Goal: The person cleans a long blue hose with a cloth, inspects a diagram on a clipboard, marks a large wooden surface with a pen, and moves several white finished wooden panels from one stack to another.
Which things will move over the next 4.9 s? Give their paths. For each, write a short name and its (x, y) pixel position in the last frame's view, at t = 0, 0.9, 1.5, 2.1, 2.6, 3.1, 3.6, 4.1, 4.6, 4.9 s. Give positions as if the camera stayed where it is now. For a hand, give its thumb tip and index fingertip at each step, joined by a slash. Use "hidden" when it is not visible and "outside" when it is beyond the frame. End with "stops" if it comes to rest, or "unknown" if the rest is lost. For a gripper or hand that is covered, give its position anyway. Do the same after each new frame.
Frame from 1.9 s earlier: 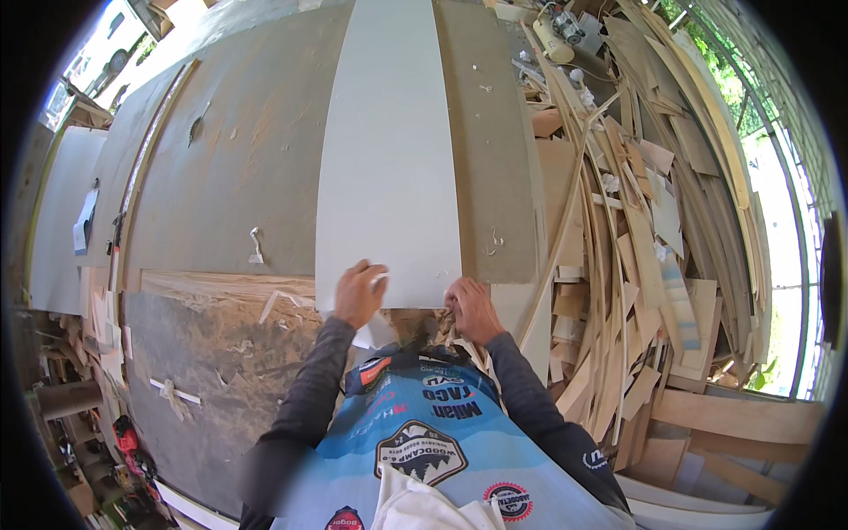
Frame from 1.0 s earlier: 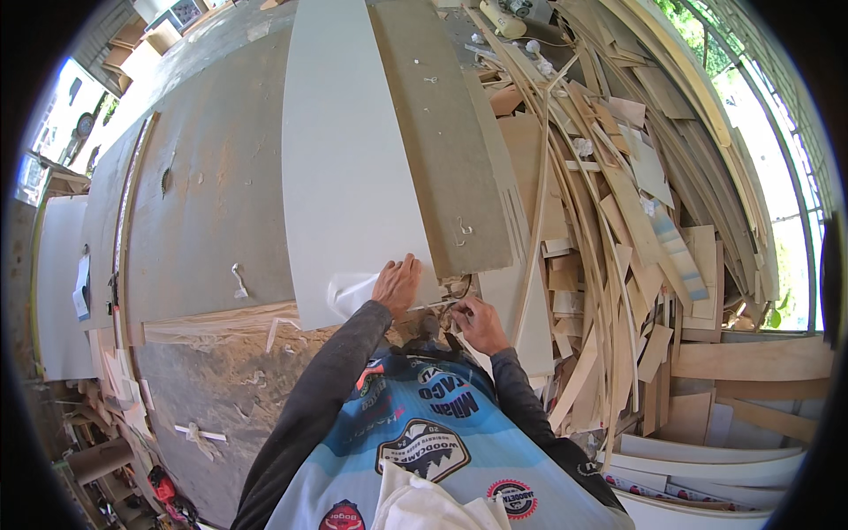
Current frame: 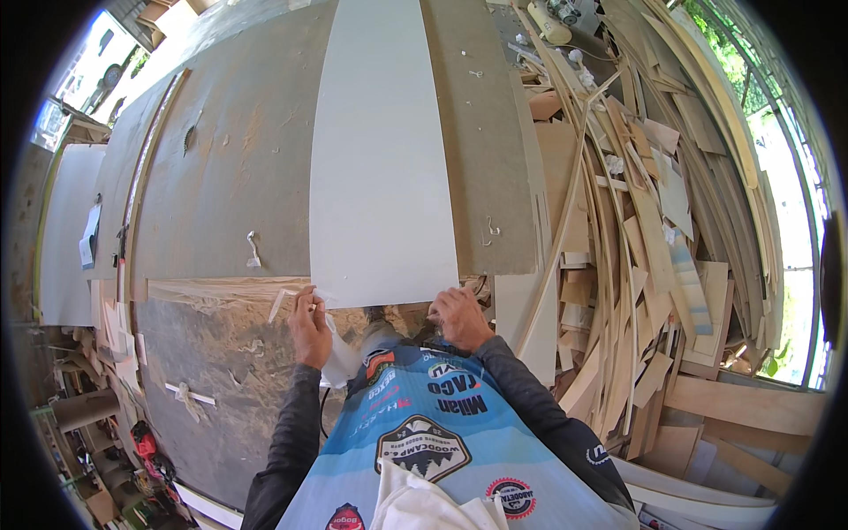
white protective film piece: (339, 360) (343, 349) (357, 339) (388, 339) (357, 333) (387, 352) hidden hidden hidden hidden
twisted white scrap: (253, 249) (253, 249) (253, 249) (253, 249) (253, 249) (253, 249) (253, 249) (285, 247) (208, 200) (192, 167)
left hand: (319, 303)/(318, 303) (314, 308)/(312, 306) (319, 302)/(317, 296) (384, 327)/(389, 315) (357, 310)/(372, 315) (319, 361)/(340, 349) (222, 383)/(231, 375) (193, 388)/(199, 384) (227, 402)/(233, 402) (196, 374)/(200, 376)
right hand: (437, 316)/(437, 311) (400, 314)/(394, 306) (449, 313)/(448, 305) (405, 301)/(399, 300) (357, 353)/(354, 328) (387, 344)/(384, 336) (405, 280)/(402, 260) (284, 237)/(280, 232) (194, 193)/(198, 195) (177, 173)/(179, 167)

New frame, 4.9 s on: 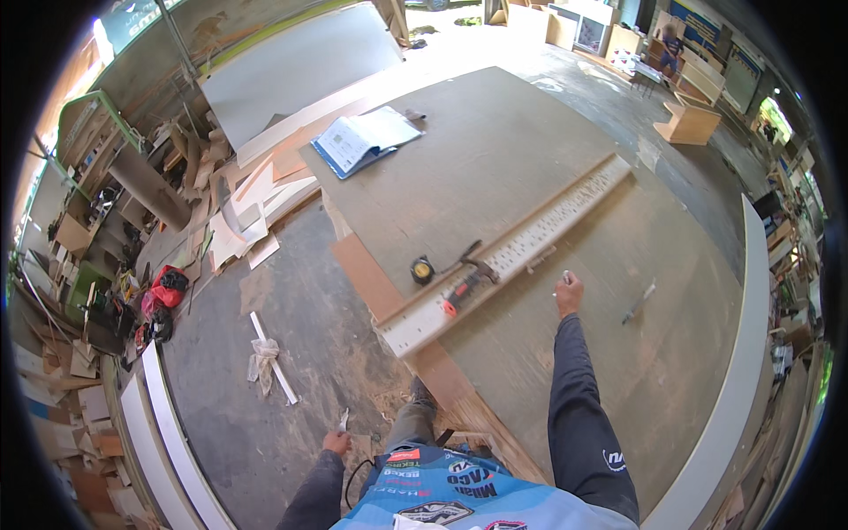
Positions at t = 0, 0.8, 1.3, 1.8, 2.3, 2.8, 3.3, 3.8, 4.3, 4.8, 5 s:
twisted white scrap: (562, 282) (524, 418) (497, 481) (496, 460) stops
black and yellow tape measure: (423, 270) (423, 270) (428, 271) (358, 288) (303, 361) (276, 449) (254, 403) (256, 351) hidden hidden hidden
left hand: (348, 435)/(350, 437) (356, 312)/(348, 305) (432, 281)/(436, 271) (353, 267)/(357, 264) (300, 341)/(307, 347) (287, 446)/(288, 448) (265, 399)/(268, 403) (266, 357)/(269, 360) (265, 271)/(264, 277) (262, 215)/(263, 220) (264, 219)/(264, 224)
right hand: (560, 282)/(563, 275) (448, 369)/(445, 360) (499, 492)/(505, 487) outside (476, 476)/(477, 471) (436, 442)/(433, 443) (378, 369)/(380, 372) (336, 301)/(339, 305) (318, 193)/(324, 189) (374, 188)/(395, 191) (364, 189)/(380, 191)

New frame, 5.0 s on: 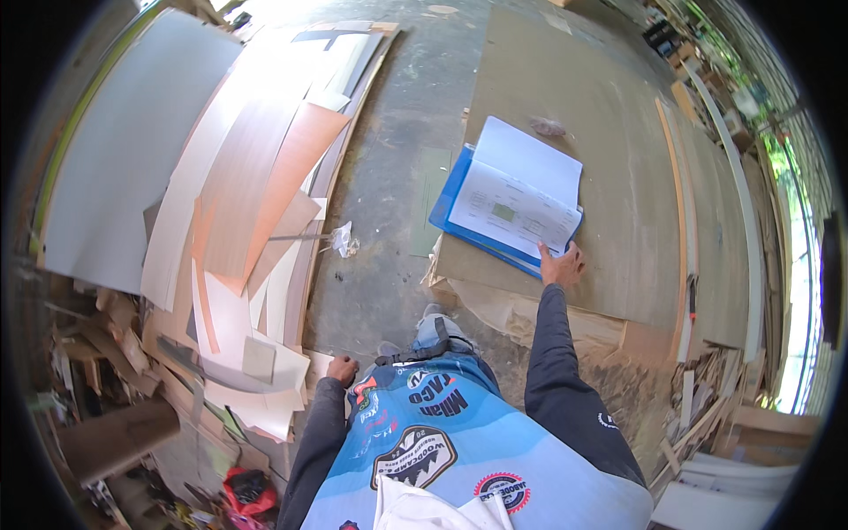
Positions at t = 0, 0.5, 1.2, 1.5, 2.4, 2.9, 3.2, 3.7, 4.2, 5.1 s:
long white panel: (745, 205) (745, 205) (745, 205) (745, 205) (745, 205) (745, 205) (745, 205) (745, 205) (745, 205) (743, 262)
black and yellow tape measure: hidden hidden hidden (389, 323) (646, 446) (744, 476) (756, 456) (751, 382) (738, 331) (733, 312)
left hand: (355, 363)/(353, 364) (361, 332)/(359, 336) (374, 314)/(378, 316) (396, 326)/(396, 323) outside (752, 492)/(752, 490) (764, 471)/(765, 468) (769, 456)/(764, 460) (730, 328)/(730, 322) (727, 348)/(721, 345)
right hand: (542, 247)/(573, 242) (532, 253)/(561, 249) (525, 356)/(533, 354) (468, 447)/(466, 446) (504, 492)/(502, 490) (571, 478)/(568, 476) (604, 467)/(602, 465) (639, 458)/(636, 457) (681, 418)/(679, 418) (734, 344)/(733, 344)

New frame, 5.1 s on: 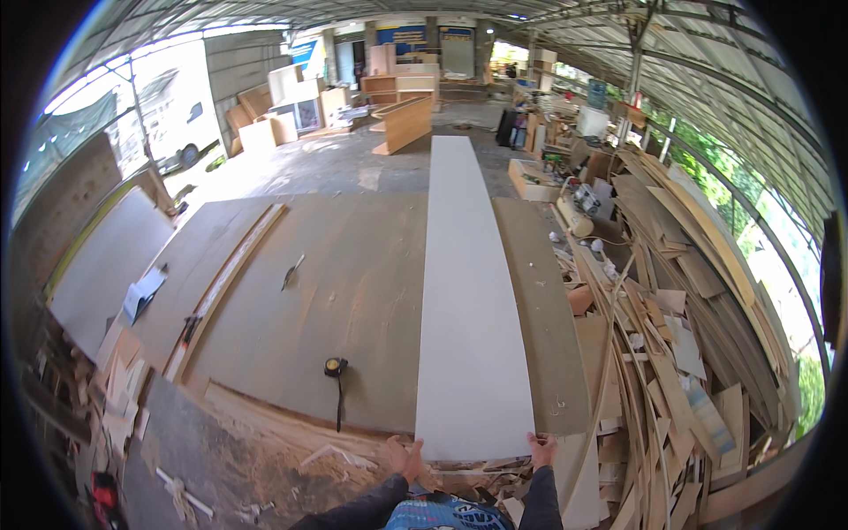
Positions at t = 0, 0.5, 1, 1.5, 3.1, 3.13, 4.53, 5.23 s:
long white panel: (468, 291) (471, 306) (454, 372) (423, 474) outside outside outside outside
left hand: (420, 441)/(404, 438) (397, 433)/(401, 431) (368, 529)/(369, 524) outside unknown
right hand: (530, 435)/(537, 436) (519, 434)/(523, 437) outside/(491, 527) outside outside outside (434, 422)/(423, 431) (373, 464)/(365, 470)

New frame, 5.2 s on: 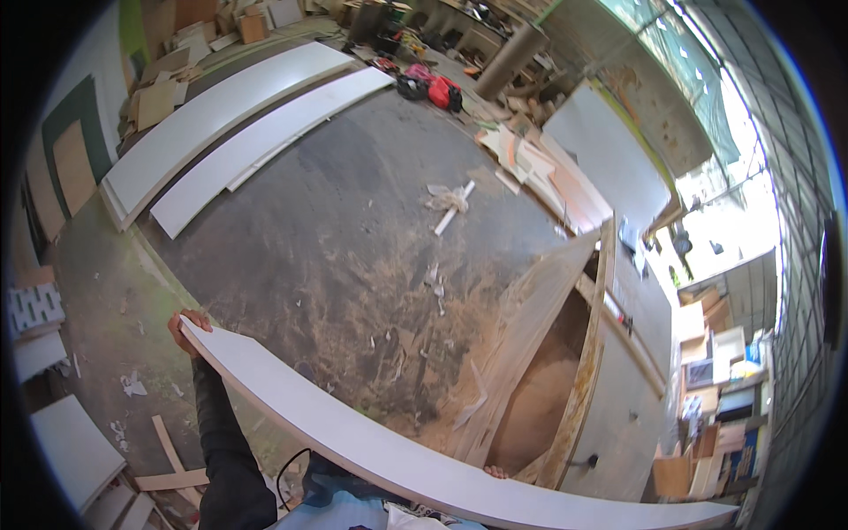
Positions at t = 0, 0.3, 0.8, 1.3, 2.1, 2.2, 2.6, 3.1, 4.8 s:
long white panel: (384, 453) (382, 419) (362, 350) (304, 234) (241, 140) (235, 138) (240, 117) (252, 103) (278, 95)
left hand: (173, 312)/(192, 322) (154, 301)/(168, 307) (114, 339)/(125, 339) (74, 348)/(77, 341) (57, 219)/(62, 250) (57, 231)/(61, 263) (65, 202)/(66, 232) (79, 171)/(75, 198) (174, 159)/(175, 164)
right hand: (520, 472)/(507, 458) (512, 415)/(497, 401) (457, 298)/(440, 292) (383, 201)/(366, 198) (303, 146)/(289, 156) (293, 140)/(281, 151) (285, 128)/(280, 141) (288, 120)/(285, 137) (297, 180)/(297, 187)

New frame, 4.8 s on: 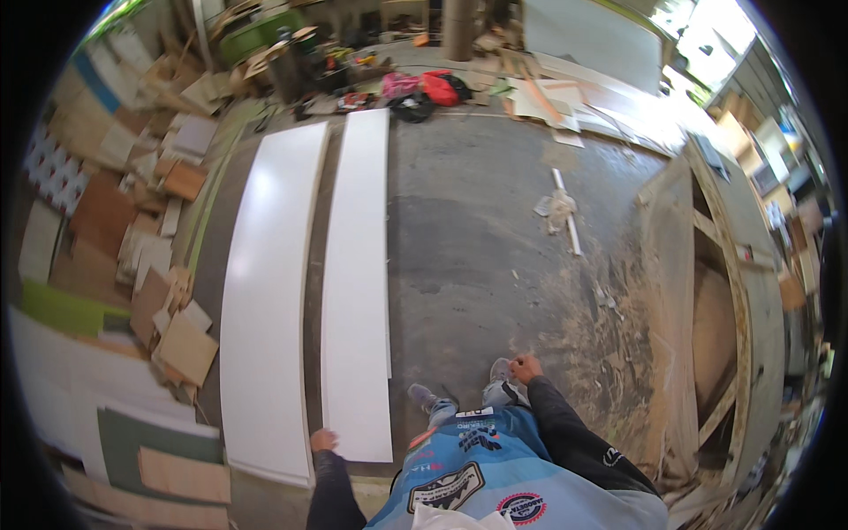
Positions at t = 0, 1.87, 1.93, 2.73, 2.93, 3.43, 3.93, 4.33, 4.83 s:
left hand: (319, 429)/(324, 430) (714, 302)/(711, 303) (718, 297)/(715, 299) (738, 321)/(738, 289) stops
right hand: (509, 362)/(509, 366) (682, 392)/(679, 392) (696, 386)/(693, 386) (761, 313)/(761, 310) (760, 314)/(760, 312) (766, 313)/(765, 314) (765, 314)/(763, 313) stops

